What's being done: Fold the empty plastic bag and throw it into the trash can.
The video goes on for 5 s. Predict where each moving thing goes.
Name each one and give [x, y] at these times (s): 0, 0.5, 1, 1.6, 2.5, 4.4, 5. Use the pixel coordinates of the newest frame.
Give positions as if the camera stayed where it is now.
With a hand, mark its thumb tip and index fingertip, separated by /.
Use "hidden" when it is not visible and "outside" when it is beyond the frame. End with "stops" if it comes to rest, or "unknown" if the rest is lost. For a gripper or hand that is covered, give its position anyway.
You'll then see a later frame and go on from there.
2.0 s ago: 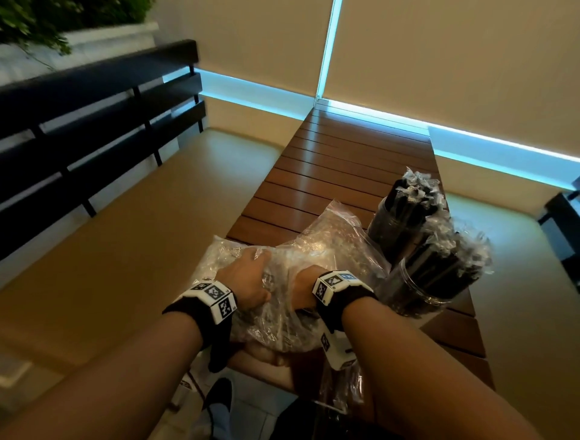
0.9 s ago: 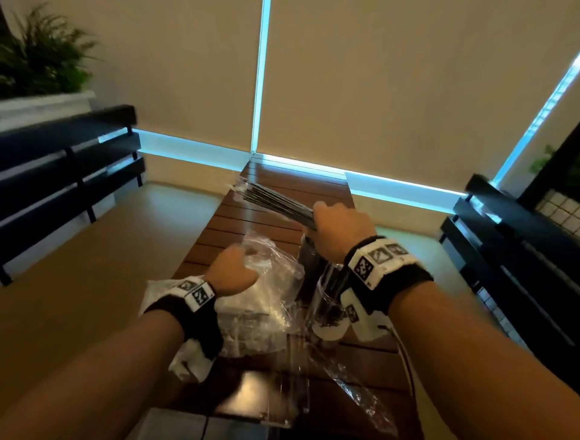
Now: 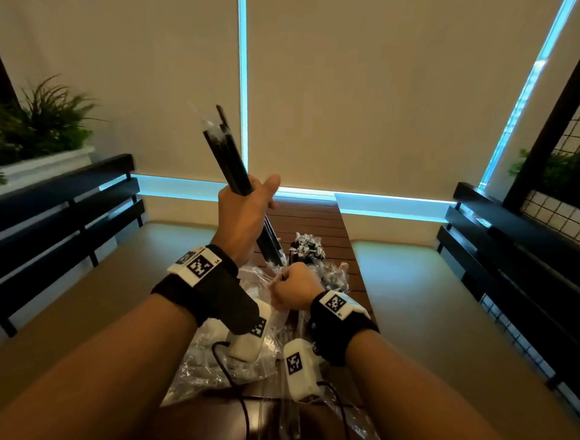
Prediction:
clear plastic bag: [213, 354] [213, 354] [213, 354] [213, 354] [213, 354] [195, 352] [196, 353]
bunch of wrapped black straws: [245, 191] [277, 235] [289, 227] [308, 284] hidden hidden hidden
left hand: [279, 179]/[266, 197] [286, 242]/[280, 249] [314, 220]/[302, 233] [330, 278]/[323, 293] [293, 304]/[307, 292] [193, 380]/[187, 327] [195, 377]/[181, 329]
right hand: [269, 286]/[275, 293] [334, 159]/[315, 153] [317, 260]/[345, 229] [329, 282]/[344, 249] [292, 290]/[296, 270] [233, 356]/[232, 353] [229, 346]/[235, 338]

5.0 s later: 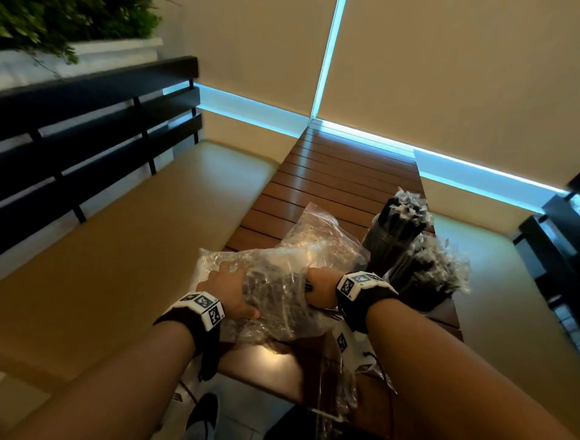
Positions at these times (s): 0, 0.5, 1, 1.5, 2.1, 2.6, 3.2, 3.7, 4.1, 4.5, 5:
clear plastic bag: [267, 295] [262, 281] [266, 284] [269, 286] [273, 281] [378, 353] stops
bunch of wrapped black straws: hidden hidden [292, 268] [301, 271] [373, 236] [382, 162] [449, 47] [482, 80] [447, 133] [423, 169] [415, 229]
left hand: [260, 317]/[247, 263] [263, 306]/[243, 241] [265, 311]/[250, 250] [267, 311]/[252, 253] [273, 295]/[247, 256] [420, 171]/[401, 184] outside/[519, 22] [538, 93]/[473, 132] [496, 173]/[501, 182] [473, 156]/[447, 177] [446, 234]/[436, 249]
right hand: [300, 296]/[305, 288] [301, 278]/[308, 288] [288, 277]/[300, 280] [310, 286]/[313, 280] [397, 236]/[404, 241] [410, 214]/[406, 190] [381, 224]/[400, 214] [441, 209]/[433, 174] [568, 20]/[483, 97] [462, 258]/[513, 207] [402, 287]/[455, 252]

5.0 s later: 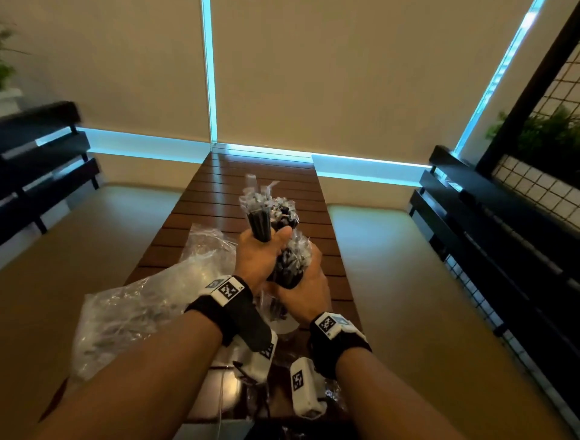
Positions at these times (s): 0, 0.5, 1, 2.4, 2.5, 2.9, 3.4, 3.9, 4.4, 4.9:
clear plastic bag: [150, 307] [150, 307] [150, 307] [152, 317] [148, 319] [142, 323] [142, 324] [157, 317] [183, 298] [166, 293]
bunch of wrapped black straws: [261, 231] [274, 248] hidden hidden hidden hidden hidden hidden hidden hidden
bunch of wrapped black straws: hidden hidden hidden hidden hidden hidden hidden [186, 296] [232, 209] [193, 187]
left hand: [288, 228]/[279, 243] [296, 255]/[278, 247] [303, 240]/[293, 222] [132, 340]/[119, 303] [131, 345]/[119, 310] [130, 359]/[128, 315] [127, 366]/[126, 311] [136, 360]/[126, 311] [174, 335]/[146, 302] [216, 159]/[223, 174]
right hand: [263, 282]/[306, 241] [272, 281]/[302, 248] [264, 283]/[303, 245] [226, 313]/[221, 303] [222, 314]/[217, 304] [186, 318]/[191, 318] [183, 330]/[189, 327] [204, 299]/[208, 290] [246, 221]/[252, 215] [216, 237]/[224, 221]

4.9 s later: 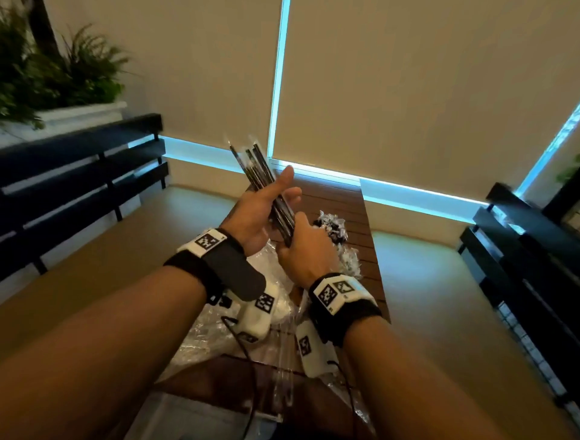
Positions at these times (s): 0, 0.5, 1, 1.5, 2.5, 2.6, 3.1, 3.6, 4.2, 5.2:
bunch of wrapped black straws: [270, 195] [280, 149] [291, 177] [311, 207] [328, 221] [333, 213] [334, 244] [345, 241] hidden hidden
left hand: [295, 174]/[293, 187] [317, 120]/[300, 146] [307, 183]/[295, 191] [319, 215]/[318, 217] [350, 216]/[340, 227] [356, 204]/[345, 213] [353, 244]/[343, 250] [371, 240]/[354, 191] [363, 268]/[347, 241] [372, 275]/[352, 247]
right hand: [279, 240]/[288, 228] [265, 257]/[277, 261] [325, 195]/[324, 176] [327, 153]/[307, 159] [318, 285]/[359, 257] [319, 286]/[361, 257] [316, 287]/[356, 256] [317, 289]/[355, 259] [322, 283]/[353, 258] [314, 293]/[339, 264]

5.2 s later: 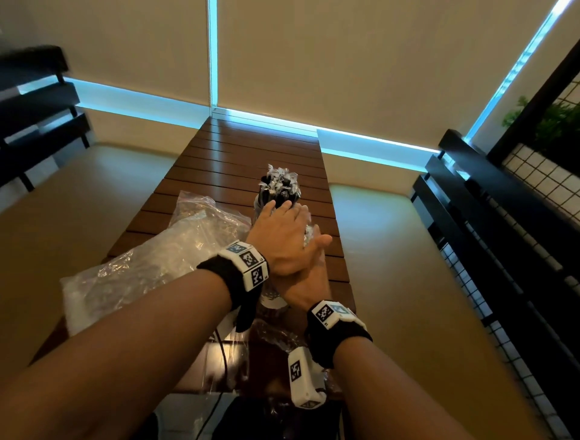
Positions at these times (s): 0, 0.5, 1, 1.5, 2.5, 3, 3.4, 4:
clear plastic bag: [145, 270] [145, 270] [120, 301] [122, 301] [147, 277] [124, 277] stops
thin bunch of wrapped black straws: hidden hidden [164, 315] [175, 275] [205, 165] [204, 150] [229, 172] [235, 181]
left hand: [327, 235]/[305, 205] [188, 225]/[187, 208] [127, 339]/[131, 277] [133, 336]/[138, 284] [144, 307]/[124, 280] [210, 154]/[220, 154] [231, 161]/[240, 161] [241, 177]/[247, 176]
right hand: [263, 261]/[292, 225] [227, 287]/[219, 277] [204, 274]/[199, 281] [176, 318]/[179, 317] [222, 175]/[229, 172] [202, 208]/[215, 191] [261, 254]/[332, 210] [276, 248]/[315, 231]

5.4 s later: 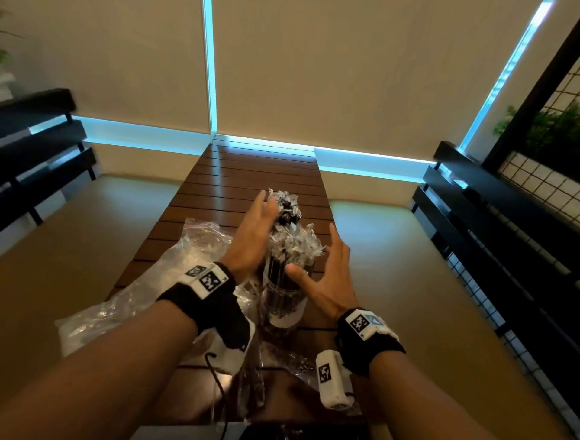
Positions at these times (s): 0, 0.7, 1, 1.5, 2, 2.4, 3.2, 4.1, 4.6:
clear cup of wrapped straws: [288, 279] [288, 279] [288, 279] [288, 279] [288, 279] [288, 279] [288, 272] [309, 259] [305, 265]
single wrapped black straw: hidden [265, 365] [260, 350] [237, 269] [266, 232] [262, 240] hidden hidden hidden
left hand: [278, 202]/[277, 196] [265, 315]/[263, 287] [269, 324]/[256, 319] [247, 266]/[239, 274] [278, 244]/[274, 244] [280, 266]/[271, 257] [299, 278]/[286, 255] [301, 293]/[287, 265] [102, 295]/[72, 308]
right hand: [286, 266]/[328, 224] [275, 241]/[280, 243] [274, 242]/[280, 244] [268, 236]/[278, 227] [298, 215]/[285, 230] [267, 197]/[257, 181] [269, 220]/[291, 234] [291, 264]/[342, 230] [194, 320]/[205, 281]

